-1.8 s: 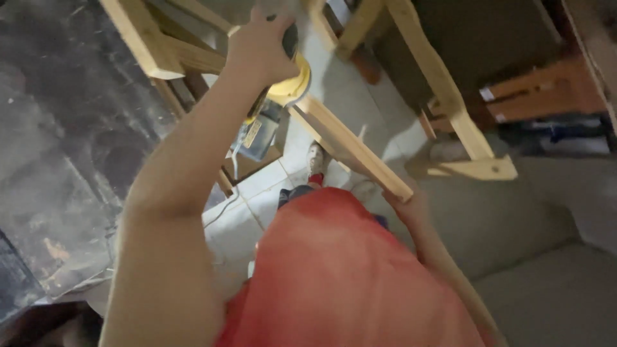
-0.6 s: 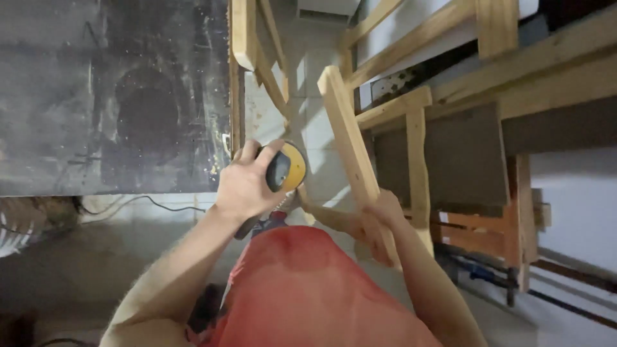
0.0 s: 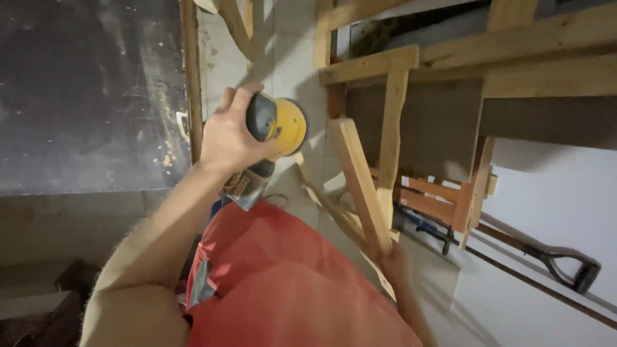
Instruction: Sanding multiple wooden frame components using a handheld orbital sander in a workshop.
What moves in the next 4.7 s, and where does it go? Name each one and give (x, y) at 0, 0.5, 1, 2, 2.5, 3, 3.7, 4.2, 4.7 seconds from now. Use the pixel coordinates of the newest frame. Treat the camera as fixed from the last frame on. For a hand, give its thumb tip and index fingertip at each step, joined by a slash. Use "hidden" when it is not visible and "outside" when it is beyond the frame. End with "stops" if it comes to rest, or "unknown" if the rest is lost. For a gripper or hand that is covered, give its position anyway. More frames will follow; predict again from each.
yellow and black orbital sander: (273, 130) (286, 106) (303, 109) (338, 106) (326, 112) (300, 100) (288, 97) (303, 108) (322, 111)
light wooden frame: (352, 212) (347, 192) (348, 189) (369, 193) (363, 186) (360, 184) (364, 202) (309, 183) (295, 168)
left hand: (278, 143)/(262, 88) (280, 99)/(270, 58) (299, 94)/(302, 67) (337, 90)/(341, 72) (323, 94)/(328, 86) (305, 89)/(299, 68) (287, 92)/(273, 58) (308, 107)/(295, 66) (324, 111)/(322, 73)
right hand: (375, 254)/(387, 237) (357, 176)/(365, 142) (357, 177)/(371, 168) (355, 182)/(371, 182) (356, 186)/(370, 183) (359, 175)/(373, 165) (402, 226)/(412, 214) (350, 286)/(355, 282) (318, 272)/(311, 281)

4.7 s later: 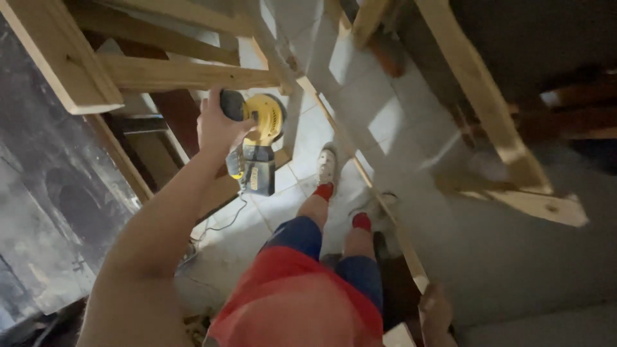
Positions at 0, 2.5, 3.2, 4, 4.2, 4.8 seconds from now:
yellow and black orbital sander: (255, 120) (260, 79) (237, 69) (182, 159) (137, 181) (102, 208)
light wooden frame: (357, 164) (348, 150) (351, 154) (346, 161) (340, 168) (351, 295)
left hand: (252, 121)/(226, 85) (262, 75)/(264, 35) (241, 68)/(227, 29) (177, 188)/(131, 143) (102, 227)/(29, 188) (17, 255)/outside
right hand: (435, 282)/(431, 295) (410, 304)/(411, 302) (422, 286)/(428, 277) (426, 279)/(434, 280) (423, 279)/(434, 275) (364, 229)/(430, 222)

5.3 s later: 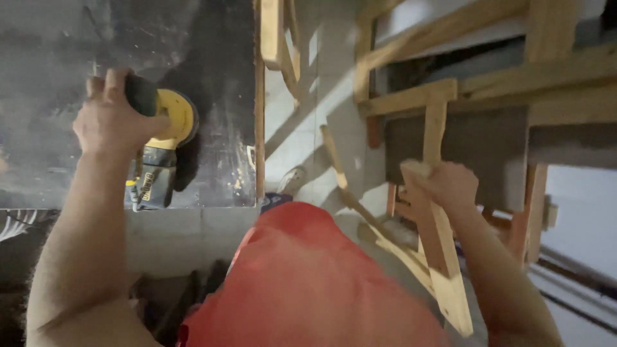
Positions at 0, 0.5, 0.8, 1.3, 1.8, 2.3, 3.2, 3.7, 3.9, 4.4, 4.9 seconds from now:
yellow and black orbital sander: (162, 120) (131, 124) (133, 125) (154, 136) (148, 159) stops
light wooden frame: (410, 246) (380, 192) (399, 169) (384, 61) (322, 3) (281, 9) (288, 28) stops
light wooden frame: (448, 27) (448, 27) (448, 27) (448, 27) (448, 27) (448, 27) outside outside outside outside outside
left hand: (160, 124)/(126, 78) (148, 129)/(98, 86) (153, 136)/(103, 97) (163, 134)/(109, 92) (148, 144)/(104, 138) (251, 152)/(229, 149) (349, 88)/(345, 75) (370, 86)/(365, 72) (365, 89)/(357, 78) (341, 130)/(331, 120) (319, 144)/(308, 135)
right hand: (409, 175)/(432, 184) (393, 209)/(388, 195) (416, 173)/(408, 165) (396, 1)/(384, 16) outside outside (554, 1)/outside outside outside outside outside

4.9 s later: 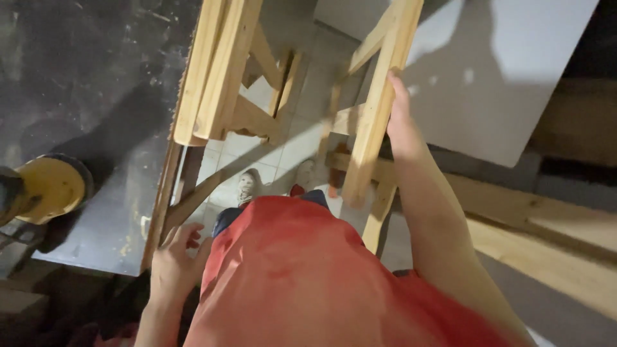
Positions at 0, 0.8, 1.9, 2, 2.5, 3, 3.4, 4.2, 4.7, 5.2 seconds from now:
yellow and black orbital sander: (37, 193) (42, 180) (104, 185) (133, 199) (273, 265) (279, 247) (283, 234) (274, 201) (297, 258) (287, 257)
light wooden frame: (371, 101) (309, 198) (276, 251) (282, 248) (292, 262) (284, 261) (282, 255) (282, 244) (282, 262) (285, 258)
left hand: (206, 243)/(199, 229) (28, 246)/outside (91, 245)/(57, 202) (125, 269)/(96, 229) outside/(296, 325) (283, 323)/(320, 297) (289, 309)/(322, 282) (285, 272)/(316, 241) (302, 334)/(330, 309) (286, 338)/(322, 313)
right hand: (387, 70)/(368, 81) (309, 231)/(310, 215) (269, 338)/(290, 324) (276, 342)/(302, 327) (291, 346)/(304, 339) outside/(298, 340) (281, 345)/(294, 341) (285, 345)/(297, 341) outside (287, 346)/(299, 341)

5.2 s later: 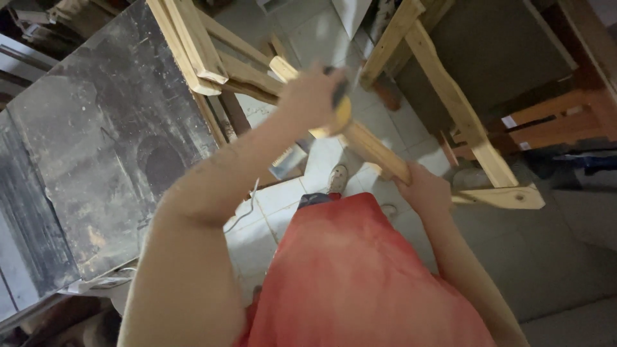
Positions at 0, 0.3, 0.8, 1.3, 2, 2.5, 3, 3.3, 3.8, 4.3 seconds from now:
yellow and black orbital sander: (333, 111) (278, 64) (335, 105) (302, 82) (344, 134) (260, 70) (367, 139) (329, 111) (335, 111) (441, 195)
light wooden frame: (347, 130) (334, 113) (344, 130) (332, 125) (319, 115) (326, 115) (330, 119) (344, 133) (353, 137) (343, 142)
left hand: (337, 117)/(349, 73) (278, 56)/(270, 7) (334, 95)/(354, 54) (314, 73)/(324, 30) (345, 131)/(367, 89) (268, 69)/(247, 20) (360, 156)/(384, 118) (334, 121)/(335, 80) (333, 119)/(340, 73) (433, 209)/(462, 182)
right hand: (395, 178)/(408, 172) (394, 176)/(411, 175) (391, 181)/(407, 181) (388, 184)/(405, 185) (390, 182)/(407, 180) (391, 180)/(408, 173) (392, 182)/(408, 172) (390, 183)/(405, 176) (419, 208)/(427, 189) (402, 205)/(414, 192)

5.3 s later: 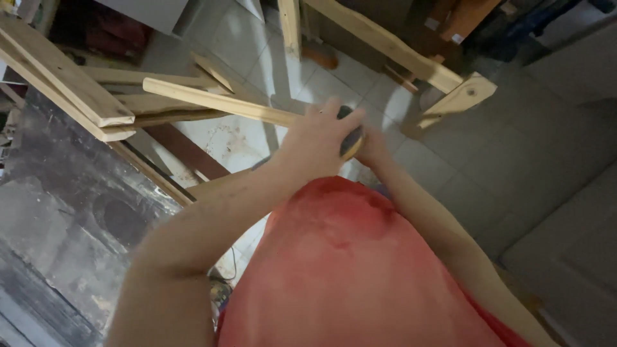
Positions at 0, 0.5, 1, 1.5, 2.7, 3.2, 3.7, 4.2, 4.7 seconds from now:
yellow and black orbital sander: (349, 135) (345, 121) (331, 123) (352, 127) (350, 123) (289, 101) (342, 113) (218, 77) (343, 110)
light wooden frame: (255, 111) (252, 111) (251, 103) (253, 105) (254, 103) (224, 90) (255, 100) (267, 104) (252, 111)
left hand: (335, 151)/(360, 110) (345, 137)/(355, 96) (334, 139)/(342, 93) (348, 143)/(359, 97) (346, 142)/(356, 97) (293, 119)/(291, 64) (346, 127)/(350, 86) (221, 67)/(201, 24) (350, 111)/(363, 72)
right hand: (337, 142)/(341, 128) (334, 144)/(339, 131) (339, 136)/(341, 122) (337, 134)/(343, 121) (336, 139)/(340, 121) (337, 137)/(343, 123) (341, 139)/(348, 124) (342, 139)/(347, 123) (341, 148)/(350, 138)

